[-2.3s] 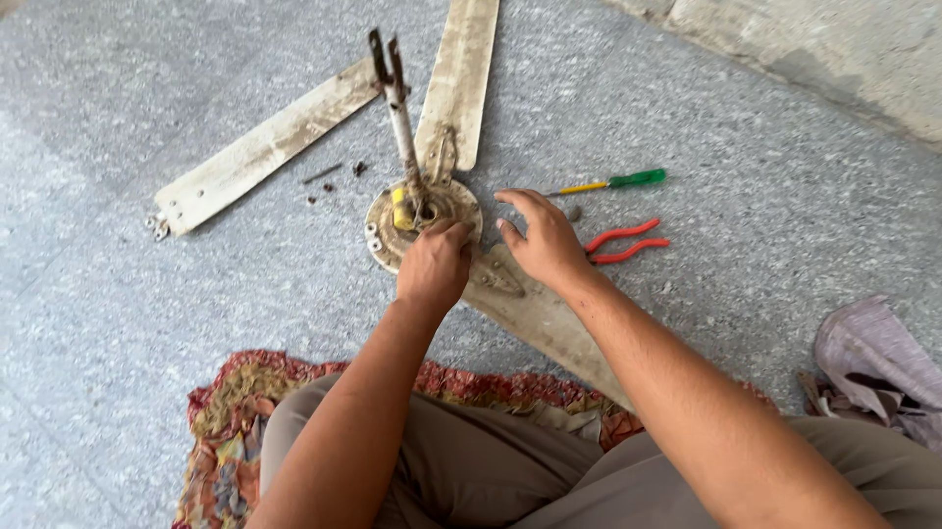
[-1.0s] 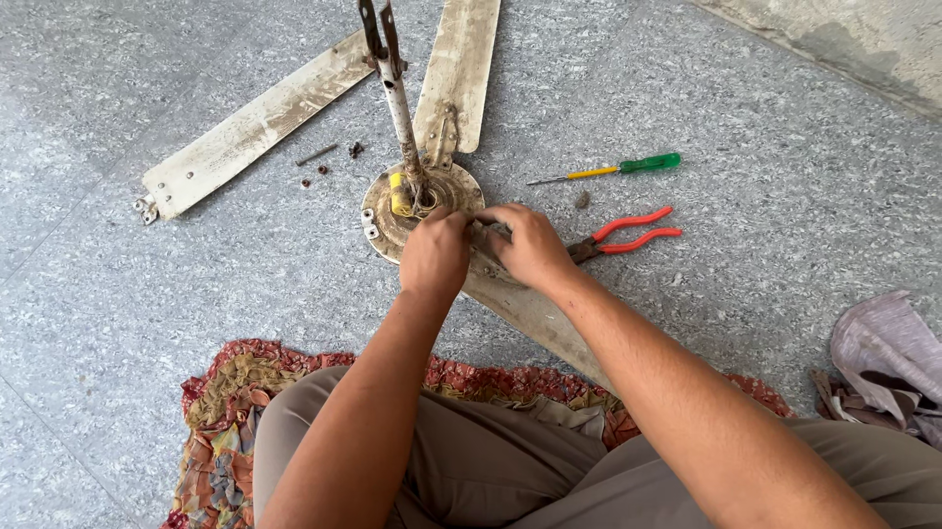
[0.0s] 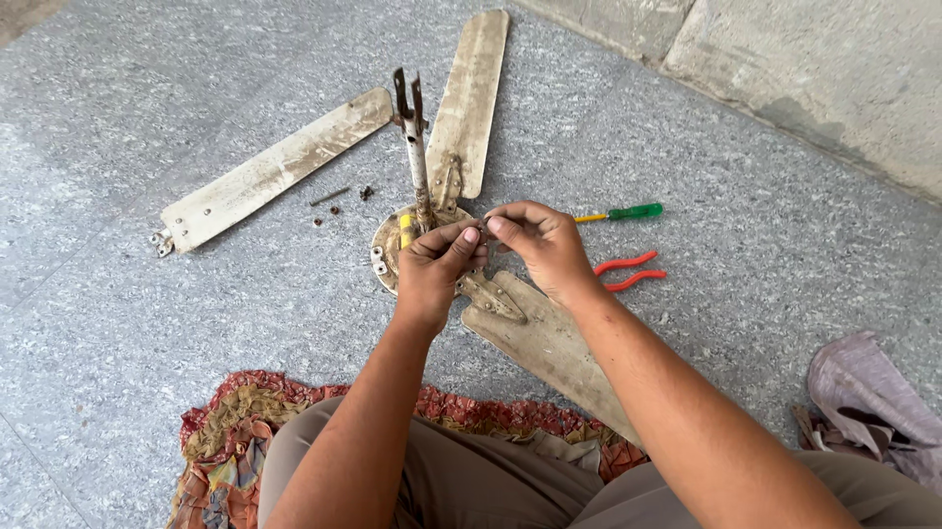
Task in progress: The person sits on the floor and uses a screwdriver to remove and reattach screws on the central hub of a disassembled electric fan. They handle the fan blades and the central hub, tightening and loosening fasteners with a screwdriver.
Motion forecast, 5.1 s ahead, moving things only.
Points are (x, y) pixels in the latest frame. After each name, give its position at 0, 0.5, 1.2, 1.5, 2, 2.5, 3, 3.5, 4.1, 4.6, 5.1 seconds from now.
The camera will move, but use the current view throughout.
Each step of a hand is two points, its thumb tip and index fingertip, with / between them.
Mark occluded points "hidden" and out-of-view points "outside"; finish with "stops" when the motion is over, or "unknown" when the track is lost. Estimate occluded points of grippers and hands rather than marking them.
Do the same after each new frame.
small dark screw: (483, 228) (508, 187) (497, 192) (496, 194) (521, 177) (508, 186) (493, 196) (379, 189) (360, 183) stops
left hand: (471, 235)/(479, 223) (466, 227)/(479, 220) (495, 203)/(493, 191) (492, 201)/(492, 197) (475, 202)/(492, 228) (502, 208)/(500, 187) (488, 210)/(488, 197) (372, 199)/(375, 189) (343, 195)/(342, 193) stops
right hand: (496, 224)/(489, 216) (523, 185)/(514, 192) (512, 196)/(507, 191) (511, 198)/(508, 194) (533, 179)/(527, 181) (524, 185)/(514, 188) (508, 199)/(497, 198) (395, 195)/(385, 197) (369, 179)/(364, 176) (385, 206)/(379, 177) (388, 210)/(378, 181)

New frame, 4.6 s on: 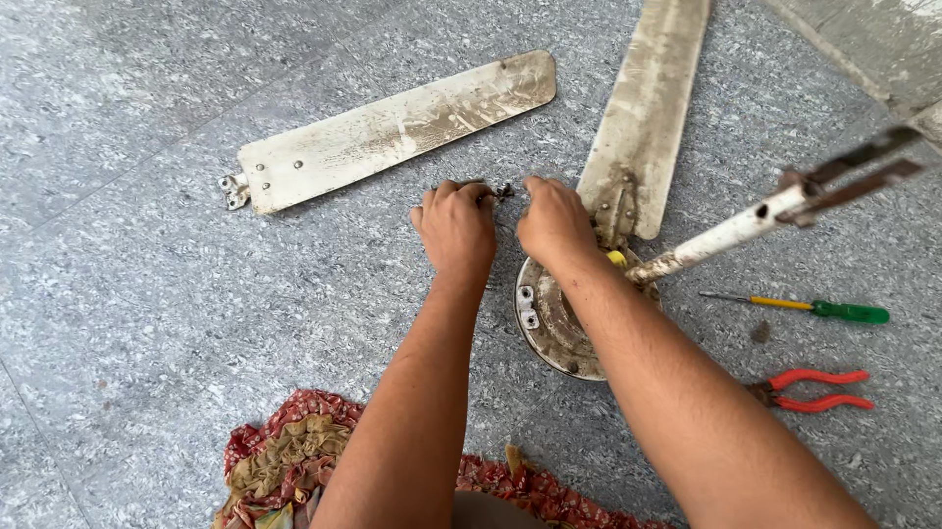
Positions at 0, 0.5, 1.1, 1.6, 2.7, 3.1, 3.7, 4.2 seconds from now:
dirty white fan blade: outside outside outside outside outside outside outside (938, 494)
left hand: (488, 198)/(484, 189) (486, 200)/(482, 188) (547, 230)/(540, 221) (662, 338)/(650, 327) (628, 366)/(616, 369) (626, 362)/(617, 365) (643, 348)/(643, 352) (617, 311)/(617, 313)
right hand: (533, 219)/(532, 180) (534, 224)/(529, 185) (556, 232)/(549, 198) (676, 344)/(672, 311) (659, 444)/(680, 352) (667, 445)/(678, 351) (665, 430)/(690, 333) (728, 390)/(851, 298)

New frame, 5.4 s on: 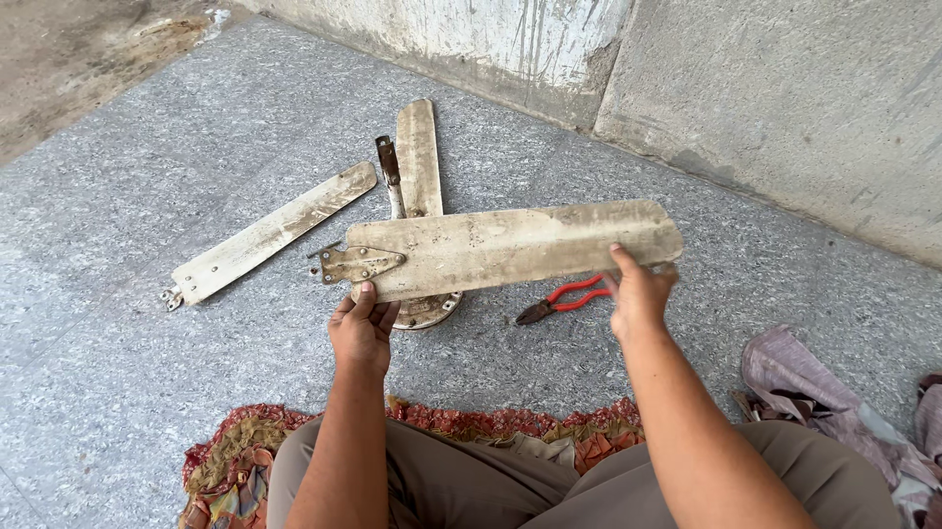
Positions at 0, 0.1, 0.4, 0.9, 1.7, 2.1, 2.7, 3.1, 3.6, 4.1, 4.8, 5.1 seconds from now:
dirty white fan blade: (503, 247) (503, 245) (500, 241) (490, 256) (503, 266) (514, 259) (468, 274) (473, 267) (439, 256) (431, 262) (429, 266) (423, 269)
left hand: (367, 286)/(370, 288) (367, 285)/(372, 286) (356, 282)/(367, 281) (345, 289)/(355, 280) (385, 297)/(397, 289) (407, 297)/(407, 287) (366, 283)/(368, 272) (418, 306)/(416, 277) (383, 283)/(391, 278) (381, 285)/(389, 283) (370, 286)/(374, 281) (376, 289)/(379, 287)
right hand: (615, 251)/(652, 255) (612, 246)/(614, 244) (612, 247)/(611, 236) (611, 239)/(584, 248) (617, 257)/(606, 251) (631, 243)/(617, 243) (595, 253)/(584, 271) (592, 259)/(588, 250) (604, 238)/(599, 231) (611, 243)/(608, 250) (615, 239)/(610, 235) (652, 207)/(594, 214)

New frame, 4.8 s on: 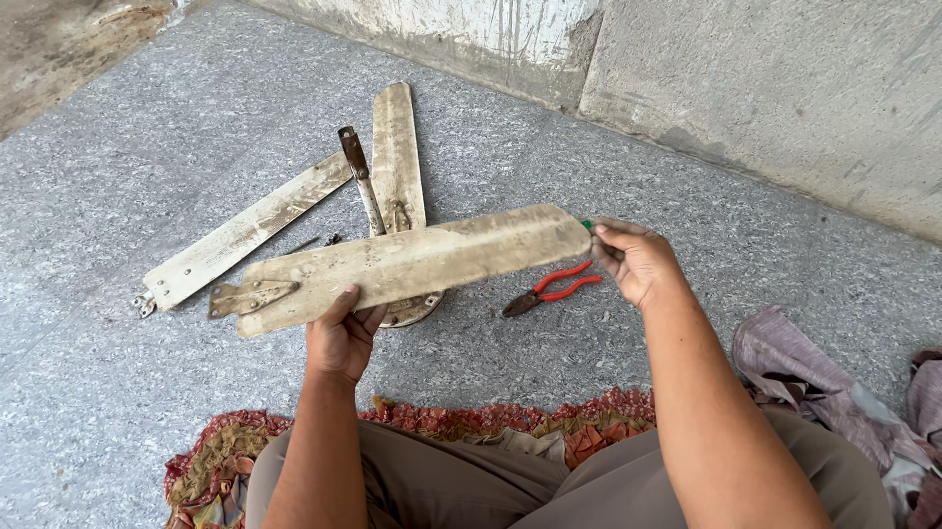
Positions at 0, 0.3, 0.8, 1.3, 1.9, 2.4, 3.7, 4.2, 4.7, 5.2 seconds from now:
dirty white fan blade: (408, 264) (402, 268) (388, 271) (387, 269) (394, 268) (416, 275) (368, 287) (318, 282) (222, 298) (151, 300)
left hand: (350, 287)/(355, 282) (356, 290)/(361, 287) (353, 290)/(357, 286) (353, 290)/(354, 284) (362, 287)/(363, 282) (380, 289)/(383, 284) (322, 295)/(317, 293) (249, 309)/(243, 308) (160, 347)/(163, 347) (81, 358)/(84, 357)
right hand: (601, 228)/(596, 224) (636, 194)/(577, 204) (556, 230)/(524, 251) (555, 271)/(569, 272) (503, 277)/(545, 231) (500, 271)/(541, 234) (505, 281)/(506, 261) (501, 282)/(504, 274) (357, 278)/(360, 278) (262, 285)/(273, 295)

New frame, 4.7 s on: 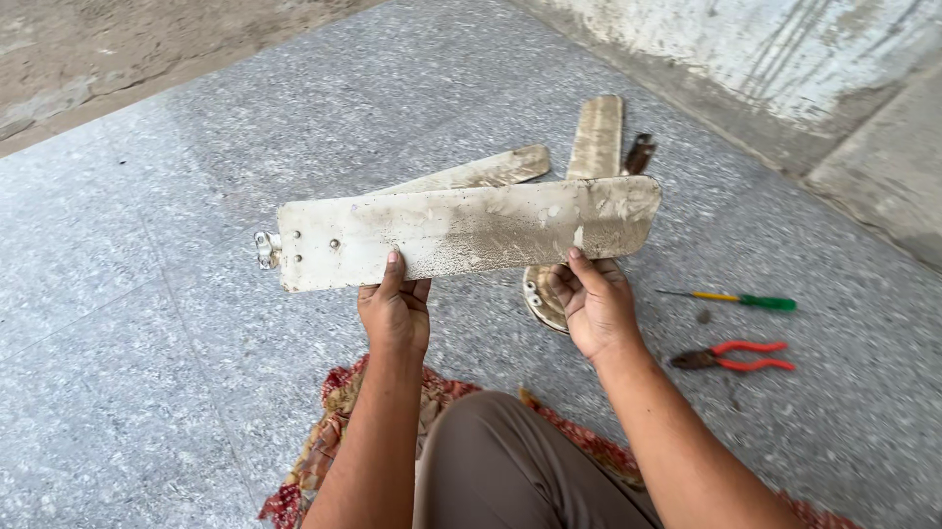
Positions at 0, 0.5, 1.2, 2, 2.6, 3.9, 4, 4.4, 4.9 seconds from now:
dirty white fan blade: (464, 232) (409, 215) (397, 175) (419, 180) (421, 187) (413, 191) stops
left hand: (391, 256)/(391, 257) (332, 243)/(331, 243) (342, 213)/(347, 213) (392, 210)/(394, 210) (395, 216)/(400, 219) (510, 248)/(491, 227) (527, 255)/(505, 232) (587, 278)/(536, 246) (573, 257)/(550, 243)
right hand: (576, 254)/(576, 254) (492, 232)/(495, 244) (482, 169)/(486, 180) (471, 181)/(471, 181) (469, 185)/(467, 185) (513, 245)/(513, 224) (530, 250)/(528, 231) (583, 257)/(586, 241) (581, 247)/(592, 234)

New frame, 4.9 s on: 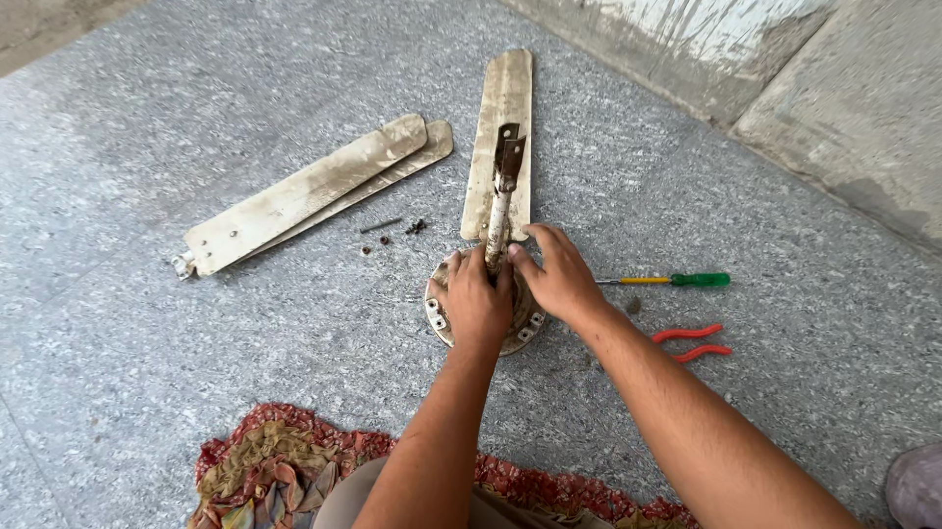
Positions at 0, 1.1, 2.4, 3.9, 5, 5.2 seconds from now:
fan motor hub with downrod and attached blade: (489, 300) (485, 303) (518, 302) (516, 287) (518, 301) (520, 303)
left hand: (507, 260)/(480, 242) (496, 279)/(478, 269) (547, 287)/(509, 250) (497, 281)/(470, 252) (530, 320)/(484, 255) (536, 316)/(487, 253)
right hand: (514, 248)/(528, 228) (558, 254)/(557, 250) (600, 342)/(594, 339) (590, 339)/(615, 287) (664, 294)/(654, 279) (663, 296)/(650, 278)

